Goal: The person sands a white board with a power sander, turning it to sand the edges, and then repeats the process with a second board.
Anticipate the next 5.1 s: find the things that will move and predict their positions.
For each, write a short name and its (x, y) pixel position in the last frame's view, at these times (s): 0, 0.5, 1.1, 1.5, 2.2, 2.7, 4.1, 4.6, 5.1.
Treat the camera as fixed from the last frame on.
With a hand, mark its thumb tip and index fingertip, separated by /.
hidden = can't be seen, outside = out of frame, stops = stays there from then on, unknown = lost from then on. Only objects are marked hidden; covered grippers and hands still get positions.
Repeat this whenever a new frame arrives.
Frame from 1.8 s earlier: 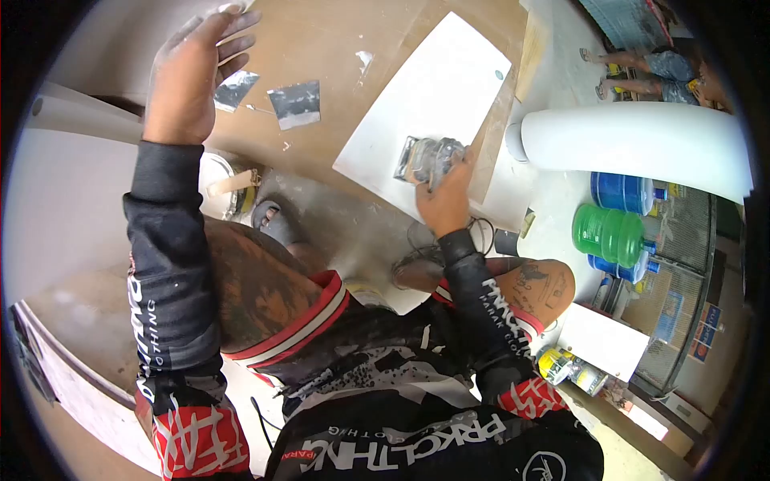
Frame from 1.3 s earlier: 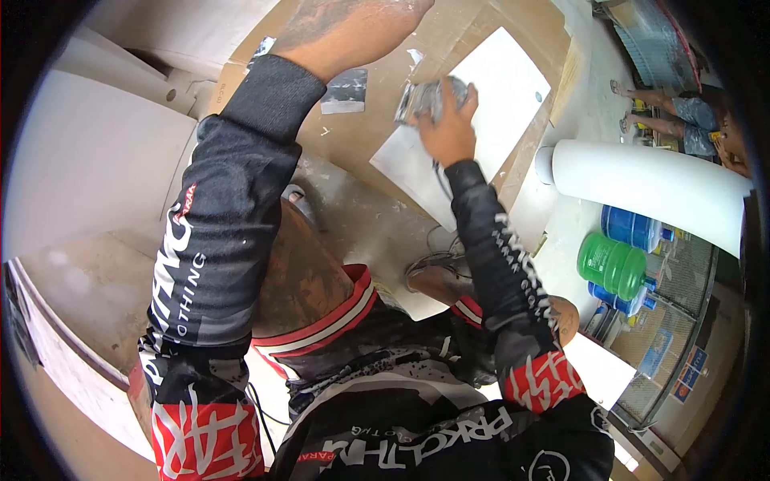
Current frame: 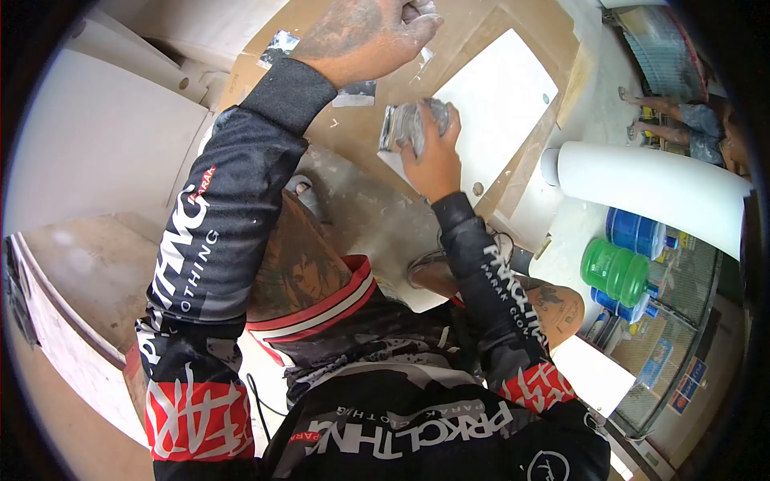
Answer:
gray power sander: (414, 126) (487, 137) (446, 141) (481, 71) (468, 146) (487, 175) (432, 164) (496, 195) (527, 154)
left hand: (435, 20)/(417, 21) (443, 39)/(429, 39) (465, 40)/(450, 26) (443, 3)/(432, 1) (462, 43)/(450, 33) (470, 55)/(452, 50) (462, 66)/(449, 51) (480, 78)/(468, 62) (473, 78)/(460, 60)
right hand: (408, 143)/(422, 103) (479, 140)/(507, 115) (438, 158)/(463, 121) (470, 74)/(497, 53) (457, 165)/(484, 130) (478, 187)/(509, 165) (413, 185)/(438, 147) (486, 208)/(518, 188) (522, 157)/(552, 142)

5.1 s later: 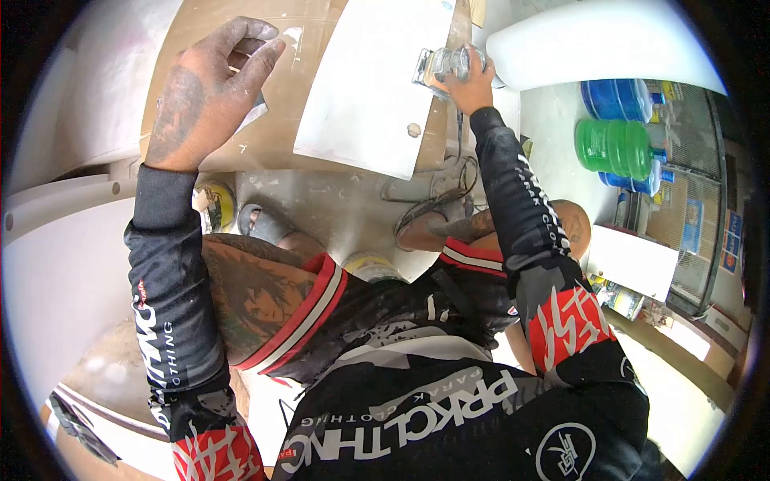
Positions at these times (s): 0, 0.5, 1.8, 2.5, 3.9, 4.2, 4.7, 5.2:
gray power sander: (448, 69) (434, 80) (411, 143) (422, 97) outside outside outside outside
left hand: (278, 46)/(267, 37) (288, 42)/(278, 29) (319, 43)/(304, 30) (305, 121)/(299, 105) (333, 102)/(310, 73) stops
right hand: (444, 75)/(468, 43) (434, 94)/(446, 53) (418, 169)/(416, 124) (417, 117)/(427, 74) outside outside outside outside

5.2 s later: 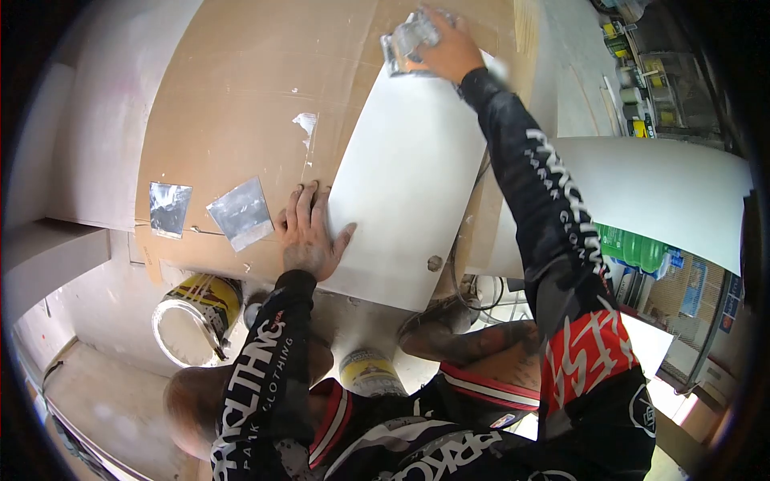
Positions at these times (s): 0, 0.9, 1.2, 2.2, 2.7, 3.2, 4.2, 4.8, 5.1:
gray power sander: (413, 44) (372, 77) (359, 143) (454, 65) (446, 55) (440, 50) (390, 170) (445, 50) (443, 53)
right hand: (417, 44)/(423, 10) (377, 83)/(379, 35) (364, 163)/(355, 105) (457, 70)/(467, 29) (452, 52)/(466, 18) (437, 60)/(439, 27) (397, 197)/(389, 141) (438, 62)/(449, 47) (440, 49)/(458, 14)

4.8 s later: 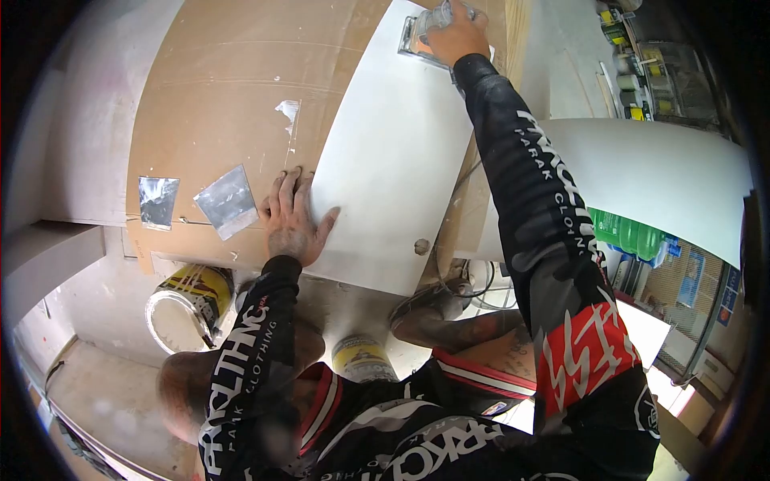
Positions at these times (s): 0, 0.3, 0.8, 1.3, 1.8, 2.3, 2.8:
gray power sander: (430, 32) (427, 36) (434, 37) (462, 96) (491, 36) (465, 23) (438, 15)
right hand: (422, 45)/(433, 29) (424, 32)/outside (428, 42)/(439, 22) (463, 107)/(480, 63) (493, 23)/(517, 9) (455, 12)/(463, 5) (422, 8)/outside

